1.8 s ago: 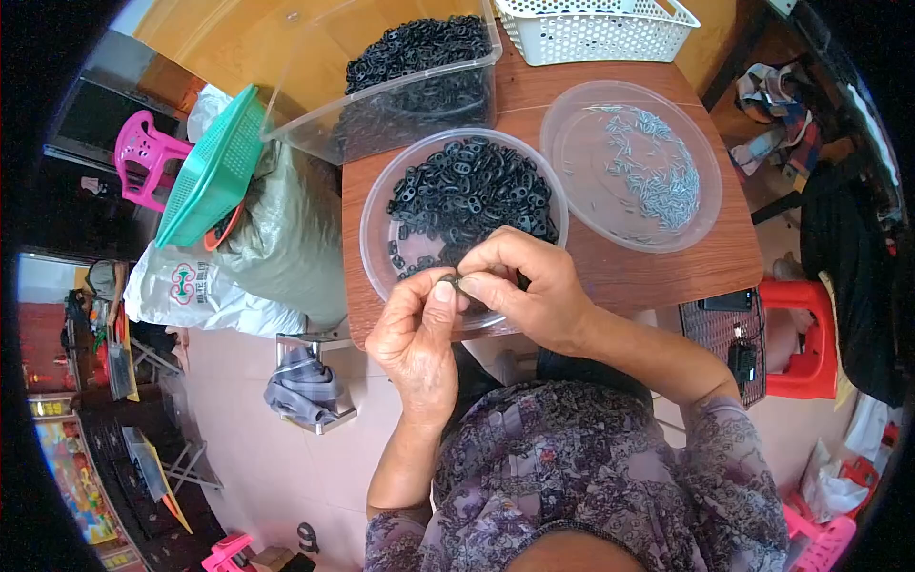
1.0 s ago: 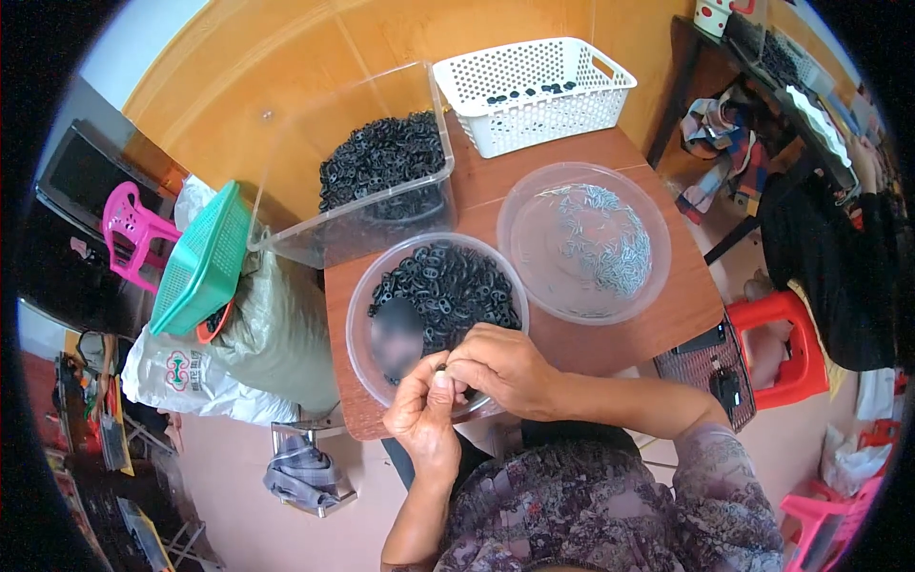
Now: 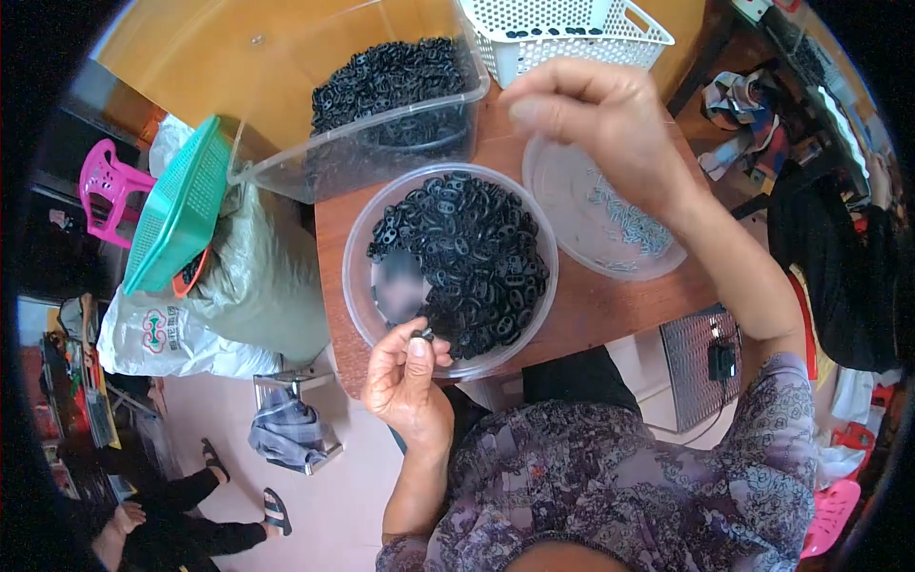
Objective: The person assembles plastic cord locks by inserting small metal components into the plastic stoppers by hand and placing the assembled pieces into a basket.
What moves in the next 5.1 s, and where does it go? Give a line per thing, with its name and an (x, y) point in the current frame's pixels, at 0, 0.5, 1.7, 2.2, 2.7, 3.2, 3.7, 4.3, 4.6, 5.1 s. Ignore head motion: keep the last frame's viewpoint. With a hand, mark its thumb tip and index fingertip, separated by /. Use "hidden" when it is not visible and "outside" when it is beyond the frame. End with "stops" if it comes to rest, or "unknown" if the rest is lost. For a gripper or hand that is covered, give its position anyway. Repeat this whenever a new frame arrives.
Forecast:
small black plastic stopper: (422, 335) (420, 343) (410, 335) (408, 337) (437, 345) (439, 346) (442, 347) (436, 342) (437, 343) (447, 341)
black oval cord lock frame: hidden hidden (434, 339) (449, 323) (451, 328) (446, 328) (445, 332) (437, 339) (438, 340) (448, 338)
left hand: (420, 338)/(412, 324) (419, 347)/(413, 331) (415, 340)/(405, 331) (396, 344)/(400, 335) (426, 351)/(415, 336) (430, 356)/(416, 335) (434, 358)/(423, 338) (433, 354)/(409, 332) (439, 353)/(415, 331) (446, 351)/(426, 325)
right hand: (521, 112)/(514, 112) (457, 234)/(440, 239) (444, 347)/(433, 330) (460, 330)/(447, 312) (466, 326)/(446, 315) (459, 324)/(446, 315) (462, 329)/(447, 317) (458, 335)/(443, 328) (457, 334)/(441, 330) (465, 332)/(455, 329)

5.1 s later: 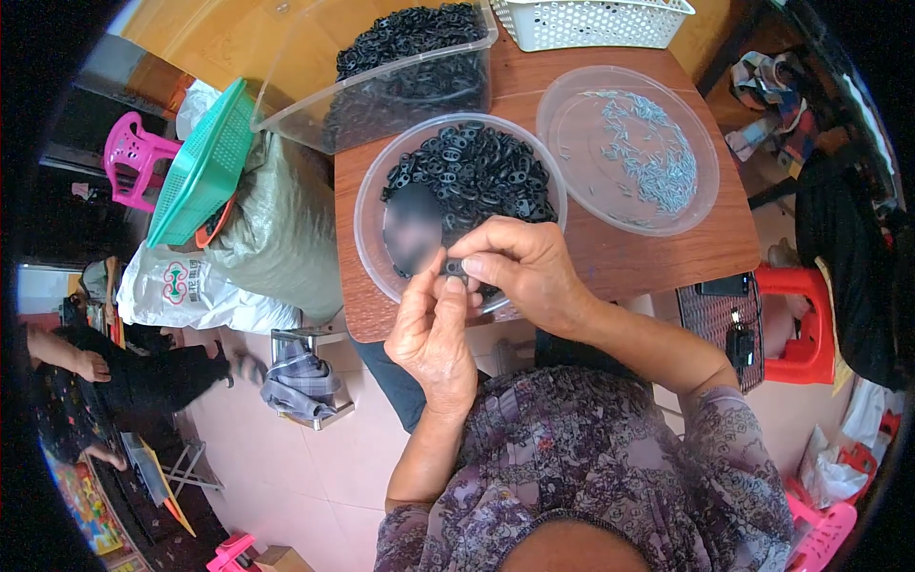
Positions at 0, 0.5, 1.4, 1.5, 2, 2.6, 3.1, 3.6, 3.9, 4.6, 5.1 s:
small black plastic stopper: (453, 270) (451, 271) (460, 280) (459, 282) (461, 289) (468, 290) (533, 190) outside hidden hidden hidden
black oval cord lock frame: (455, 267) (453, 270) (460, 279) (459, 281) (461, 288) (468, 290) (533, 190) outside hidden hidden hidden
left hand: (451, 280)/(436, 254) (451, 281)/(436, 258) (455, 294)/(438, 266) (455, 295)/(439, 268) (451, 305)/(438, 276) (460, 303)/(455, 284) (415, 249)/(399, 232) (401, 232)/(404, 226) (410, 222)/(408, 207) (456, 243)/(463, 236) (469, 251)/(473, 252)
right hand: (471, 261)/(462, 259) (470, 264)/(459, 263) (478, 294)/(471, 266) (475, 297)/(469, 267) (471, 308)/(469, 274) (480, 292)/(477, 271) (547, 198)/(544, 182) outside (575, 38)/(565, 33) (482, 242)/(482, 243) (518, 244)/(519, 243)

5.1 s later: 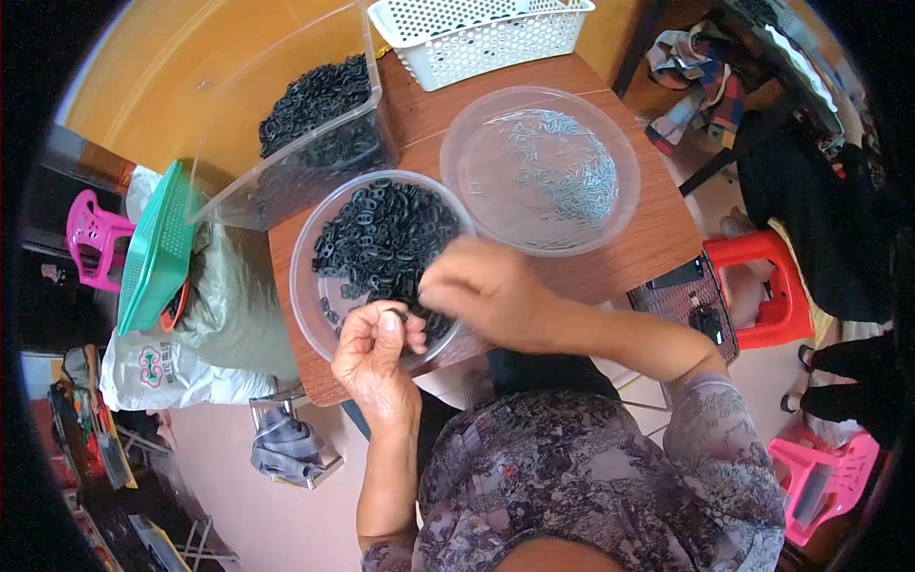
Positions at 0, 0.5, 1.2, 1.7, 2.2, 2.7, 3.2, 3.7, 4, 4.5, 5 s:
small black plastic stopper: (396, 315) (396, 314) (400, 305) (397, 316) (397, 326) (400, 340) (348, 333) (328, 338) (328, 337) (332, 331) (351, 331)
small metal pin: hidden hidden hidden (406, 316) (405, 324) (403, 338) (353, 329) (332, 334) (331, 332) (336, 326) (352, 327)
left hand: (390, 311)/(397, 309) (393, 312)/(397, 310) (394, 301)/(399, 300) (395, 317)/(397, 309) (398, 327)/(399, 322) (401, 342)/(402, 334) (343, 334)/(342, 325) (321, 341)/(321, 330) (321, 340)/(321, 330) (327, 336)/(320, 319) (341, 337)/(336, 322)
right hand: (436, 294)/(438, 292) (482, 179)/(486, 178) (450, 257)/(453, 252) (419, 319)/(411, 302) (412, 323)/(405, 302) (413, 336)/(410, 327) (397, 279)/(395, 269) (359, 267)/(356, 267) (362, 267)/(357, 267) (345, 294)/(337, 291) (353, 299)/(349, 298)

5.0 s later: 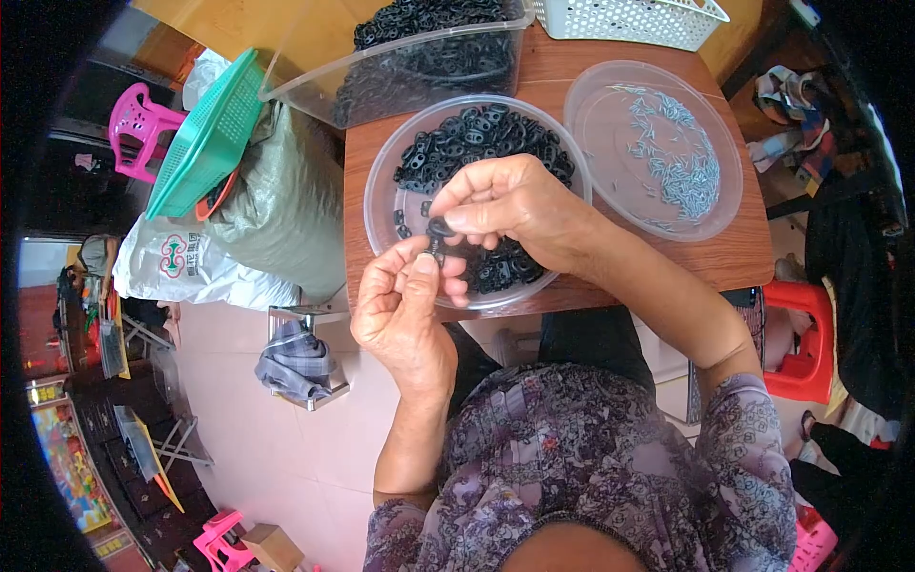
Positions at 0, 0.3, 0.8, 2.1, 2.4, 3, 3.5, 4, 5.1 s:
small black plastic stopper: (435, 252) (436, 251) (438, 252) (440, 250) (444, 253) (451, 254) (454, 265) (461, 268) outside
black oval cord lock frame: (440, 227) (440, 233) (443, 235) (441, 247) (445, 252) (451, 254) (454, 265) (461, 268) outside
left hand: (423, 256)/(418, 238) (428, 258)/(418, 238) (429, 260)/(418, 240) (436, 256)/(420, 235) (445, 261)/(427, 233) (445, 269)/(427, 236) (444, 281)/(433, 251) (446, 289)/(441, 262) (412, 225)/(426, 206)
right hand: (450, 216)/(439, 216) (448, 222)/(438, 221) (453, 223)/(446, 229) (458, 248)/(444, 249) (464, 256)/(447, 244) (472, 268)/(462, 239) (469, 280)/(465, 246) (471, 278)/(471, 247) outside

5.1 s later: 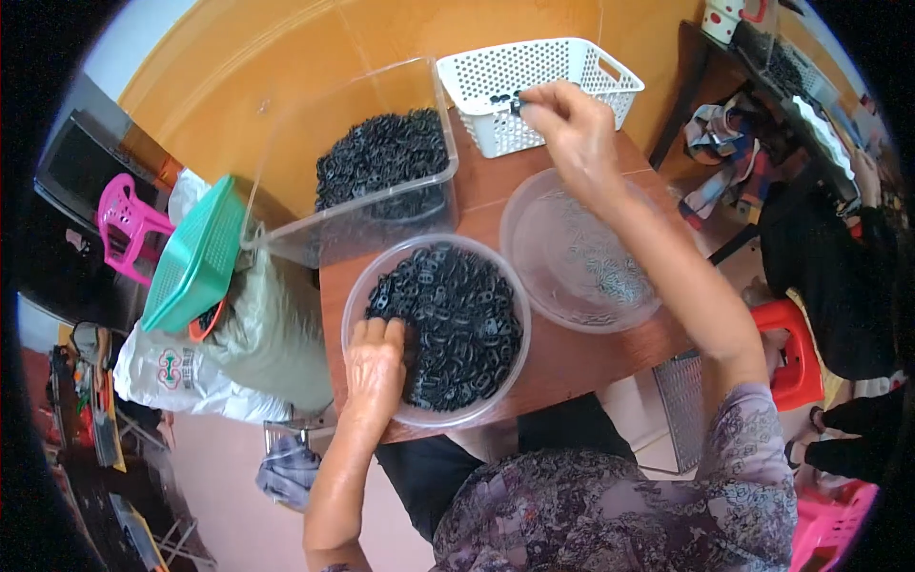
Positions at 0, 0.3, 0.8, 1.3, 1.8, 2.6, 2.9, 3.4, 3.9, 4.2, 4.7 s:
small black plastic stopper: hidden hidden hidden hidden (418, 349) (432, 353) (449, 341) (445, 357) (445, 371) stops
small metal pin: hidden hidden hidden hidden hidden hidden (472, 353) (464, 363) (455, 373) stops
left hand: (386, 348)/(396, 331) (383, 338)/(392, 324) (391, 342)/(395, 328) (389, 345)/(394, 335) (422, 346)/(429, 343) (433, 350)/(433, 346) (448, 342)/(448, 340) (442, 358)/(440, 355) (444, 372)/(440, 359) (444, 378)/(440, 365) (446, 383)/(439, 370)
right hand: (530, 111)/(528, 100) (529, 67)/(535, 57) (573, 164)/(568, 156) (551, 252)/(546, 246) (543, 259)/(534, 256) (540, 270)/(546, 269) (487, 348)/(491, 342) (470, 371)/(471, 369) (468, 371)/(468, 374) (466, 373)/(467, 376) (460, 381)/(469, 379)

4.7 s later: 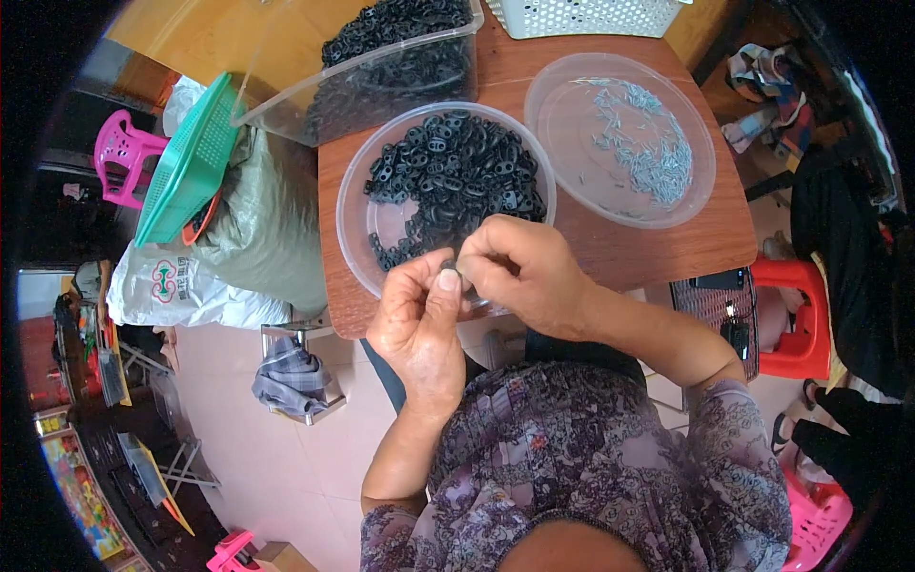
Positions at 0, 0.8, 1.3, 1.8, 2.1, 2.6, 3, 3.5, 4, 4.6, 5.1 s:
small black plastic stopper: (449, 265) (436, 263) (421, 269) (417, 265) (419, 263) (416, 262) (412, 262) (411, 258) (422, 275) (430, 276) (430, 273)
small metal pin: (457, 266) (443, 260) (430, 268) (426, 263) (428, 262) (423, 261) (420, 260) (417, 254) (427, 272) hidden hidden
black oval cord lock frame: hidden hidden hidden hidden hidden hidden (446, 221) (439, 246) (437, 256) (437, 264) (433, 270)
left hand: (451, 271)/(444, 257) (436, 266)/(431, 253) (421, 270)/(415, 254) stops
right hand: (468, 271)/(478, 269) (463, 259)/(462, 261) (504, 223)/(500, 215) (503, 193)/(493, 177) (462, 188)/(463, 181) (461, 192)/(461, 184) (455, 223)/(456, 210) (450, 249)/(447, 241) (451, 249)/(434, 245) (455, 265)/(443, 251) (461, 276)/(449, 260)

